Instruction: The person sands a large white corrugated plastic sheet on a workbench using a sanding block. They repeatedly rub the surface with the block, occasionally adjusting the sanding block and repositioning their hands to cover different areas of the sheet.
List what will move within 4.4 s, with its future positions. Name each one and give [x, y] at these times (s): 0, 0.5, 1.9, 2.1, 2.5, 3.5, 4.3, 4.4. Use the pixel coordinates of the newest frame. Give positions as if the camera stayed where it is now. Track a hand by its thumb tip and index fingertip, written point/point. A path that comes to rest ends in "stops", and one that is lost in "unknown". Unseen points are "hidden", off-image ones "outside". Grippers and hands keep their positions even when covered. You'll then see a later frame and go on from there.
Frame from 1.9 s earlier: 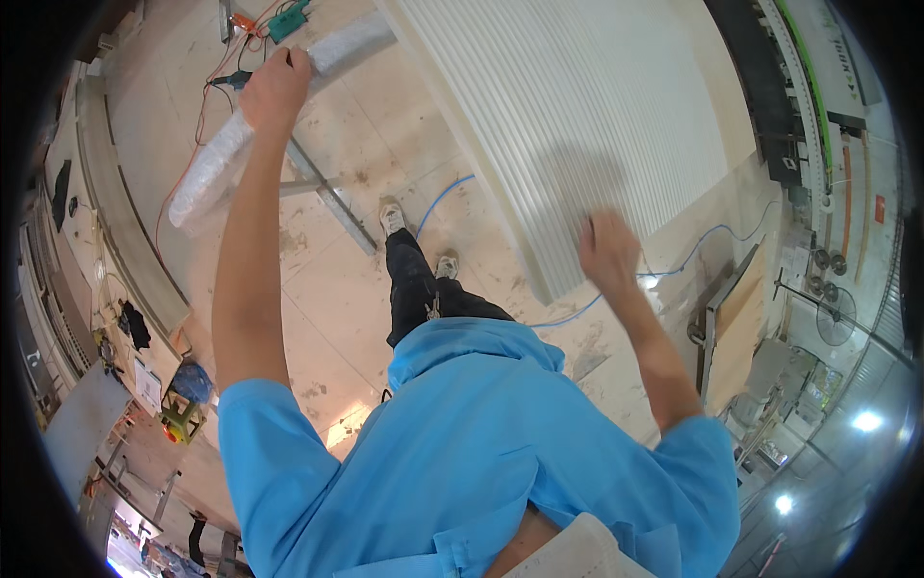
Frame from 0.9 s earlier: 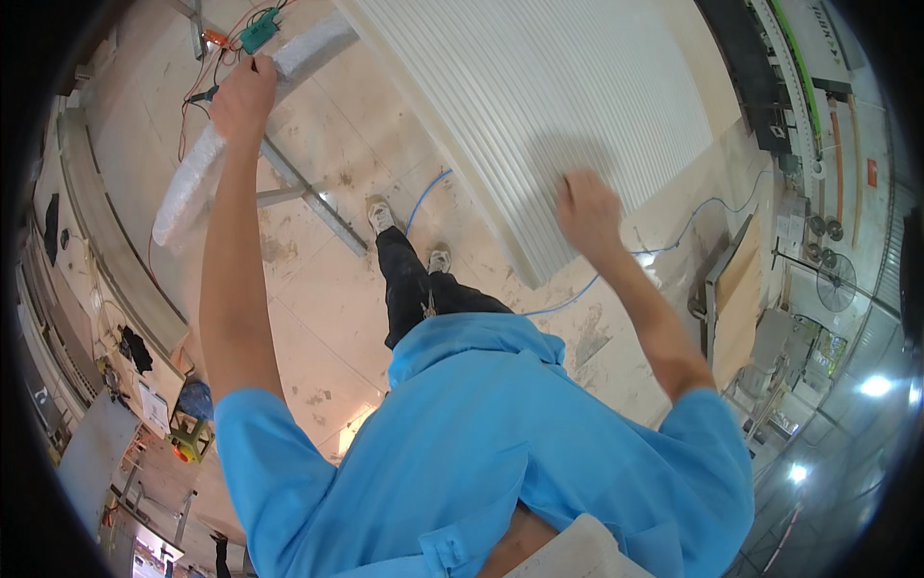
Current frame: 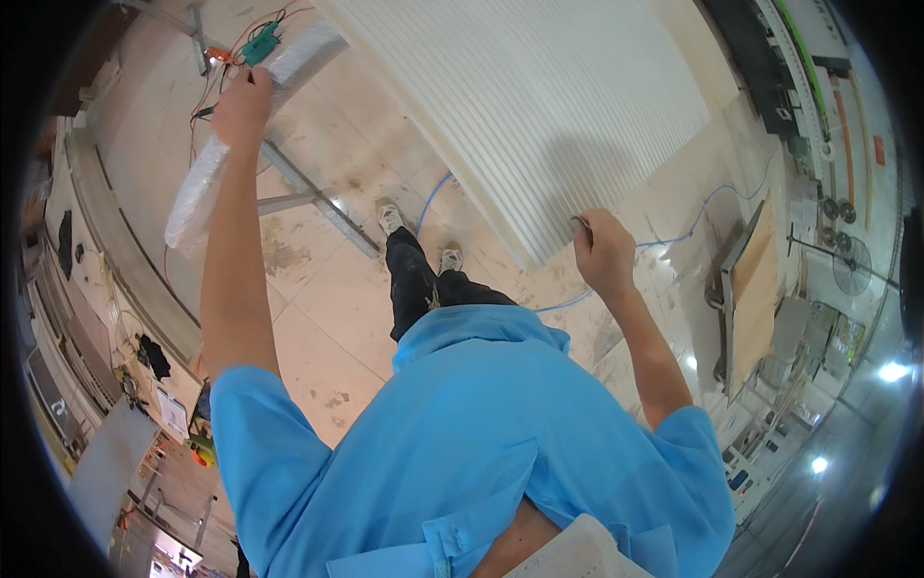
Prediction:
folded maroon sandpaper: [583, 225] hidden [583, 224] [494, 79] [590, 229] [439, 22] [440, 21] [525, 133]
right hand: [578, 223]/[582, 222] outside [578, 223]/[578, 213] [502, 93]/[503, 90] [579, 230]/[585, 230] [441, 25]/[446, 25] [446, 31]/[449, 28] [525, 138]/[523, 132]

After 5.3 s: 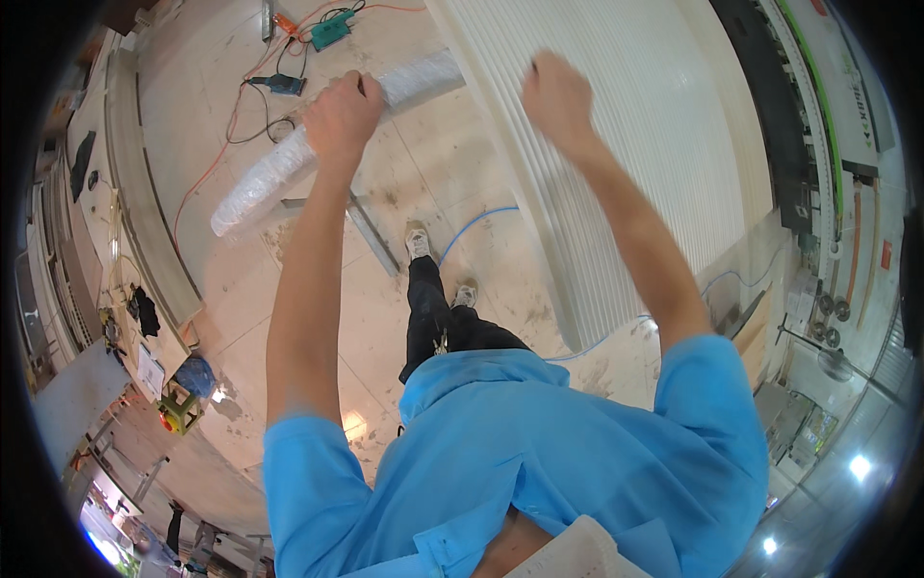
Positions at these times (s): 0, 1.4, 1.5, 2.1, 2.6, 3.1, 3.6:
folded maroon sandpaper: [534, 66] [615, 337] [608, 324] [603, 301] [597, 280] [571, 194] [601, 312]
left hand: [366, 78]/[358, 87] [358, 66]/[342, 66] [358, 69]/[346, 69] [368, 78]/[360, 89] [359, 72]/[348, 75] [357, 66]/[342, 66] [359, 72]/[349, 73]
right hand: [534, 76]/[538, 73] [608, 336]/[613, 337] [603, 322]/[607, 322] outside [592, 282]/[596, 272] [571, 201]/[573, 195] [595, 310]/[600, 310]

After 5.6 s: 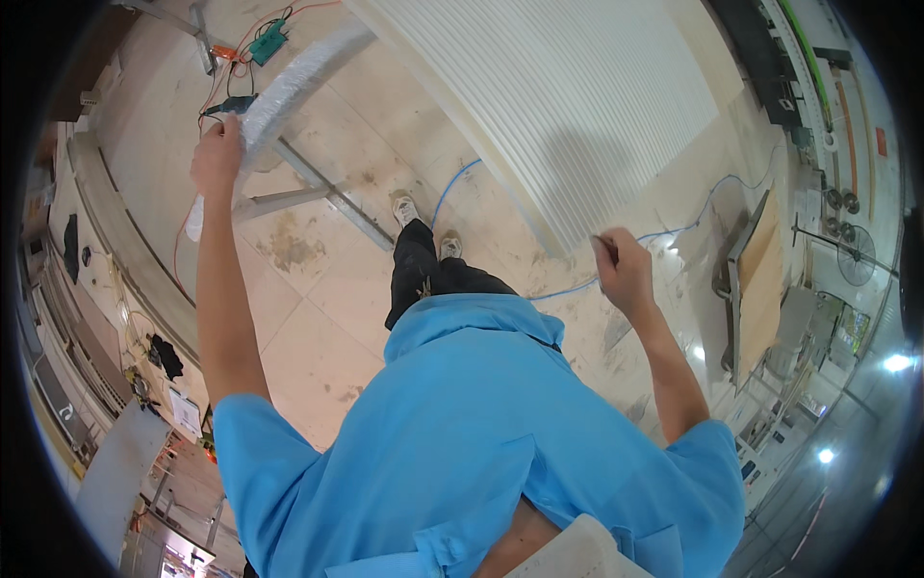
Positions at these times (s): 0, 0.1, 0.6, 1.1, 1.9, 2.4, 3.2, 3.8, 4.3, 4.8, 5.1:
folded maroon sandpaper: [605, 249] [592, 228] [499, 89] outside outside [607, 251] outside [570, 211] [578, 221] [489, 96] outside
left hand: [233, 117]/[227, 129] [229, 115]/[223, 125] [236, 114]/[236, 125] [252, 110]/[254, 122] [238, 111]/[237, 120] [230, 108]/[227, 111] [240, 113]/[239, 123] [232, 111]/[228, 117] [228, 111]/[223, 115] [239, 118]/[239, 127] [250, 119]/[249, 130]
right hand: [598, 246]/[601, 242] [583, 231]/[587, 231] [495, 89]/[499, 87] outside outside [598, 243]/[602, 242] outside [559, 206]/[561, 197] [565, 214]/[570, 210] [484, 93]/[489, 94] outside

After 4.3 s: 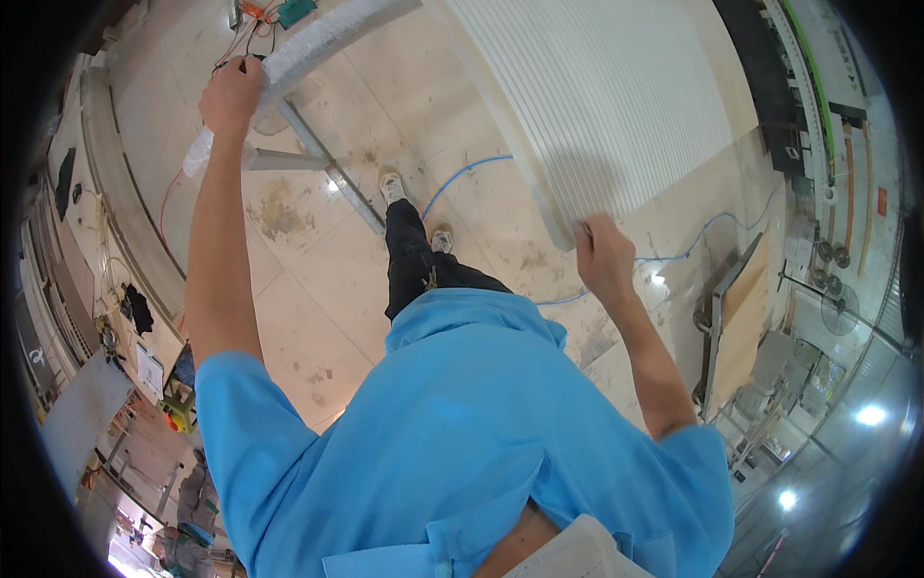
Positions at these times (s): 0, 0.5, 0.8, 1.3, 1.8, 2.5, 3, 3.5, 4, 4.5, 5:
folded maroon sandpaper: [588, 231] [519, 92] outside [566, 63] [664, 285] [699, 222] [690, 89] [679, 85] [687, 78] [532, 100] [505, 104]
left hand: [250, 60]/[243, 65] [260, 68]/[257, 79] [271, 71]/[267, 83] [255, 74]/[243, 76] [574, 158]/[552, 111] [630, 103]/[606, 63] [630, 111]/[611, 75] [623, 107]/[607, 82] [649, 114]/[637, 87] [499, 176]/[464, 151] [250, 119]/[232, 117]
right hand: [576, 222]/[581, 219] [515, 88]/[520, 91] outside [479, 56]/[482, 53] [667, 272]/[665, 274] [704, 207]/[698, 205] [690, 89]/[687, 88] [678, 84]/[680, 84] [682, 67]/[681, 65] [522, 86]/[519, 82] [504, 109]/[512, 108]

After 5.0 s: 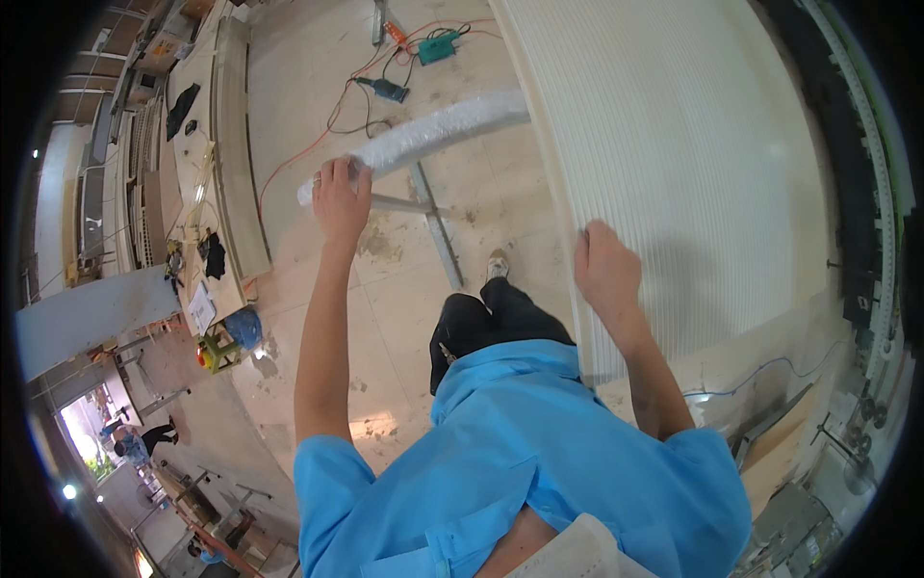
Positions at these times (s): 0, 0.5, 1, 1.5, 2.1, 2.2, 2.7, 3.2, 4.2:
folded maroon sandpaper: [585, 236] [547, 102] [555, 115] [564, 130] [598, 149] [586, 142] [581, 156] [559, 118] [568, 126]
left hand: [367, 171]/[352, 162] [379, 152]/[366, 169] [387, 181]/[376, 191] [388, 164]/[381, 171] [563, 149]/[556, 162] [556, 147]/[551, 158] [523, 100]/[519, 119] [552, 112]/[549, 108] [558, 124]/[559, 121]
right hand: [583, 240]/[590, 240] [550, 107]/[554, 106] outside [558, 123]/[563, 121] [602, 127]/[610, 126] [596, 130]/[617, 120] [584, 137]/[577, 144] [590, 116]/[569, 118] [563, 106]/[564, 113]

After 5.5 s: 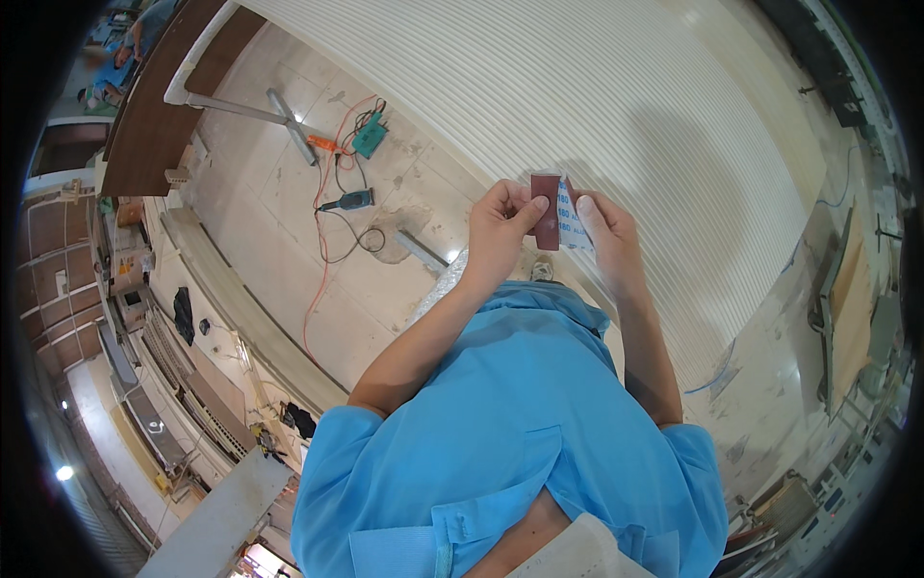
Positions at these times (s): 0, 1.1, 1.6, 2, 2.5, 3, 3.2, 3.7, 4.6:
folded maroon sandpaper: [556, 211] [564, 209] [564, 208] [562, 199] [569, 202] [580, 201] [570, 206] [588, 252] [324, 33]
left hand: [542, 199]/[537, 203] [553, 204]/[553, 204] [550, 202]/[551, 203] [546, 192]/[552, 195] [555, 202]/[555, 196] [574, 221]/[571, 222] [566, 226]/[561, 229] [433, 186]/[440, 186] [515, 249]/[513, 252]
right hand: [576, 205]/[562, 199] [582, 198]/[553, 197] [588, 196]/[556, 203] [572, 196]/[562, 208] [577, 196]/[561, 212] [588, 170]/[571, 180] [574, 179]/[559, 192] [586, 256]/[600, 263] [334, 39]/[343, 35]

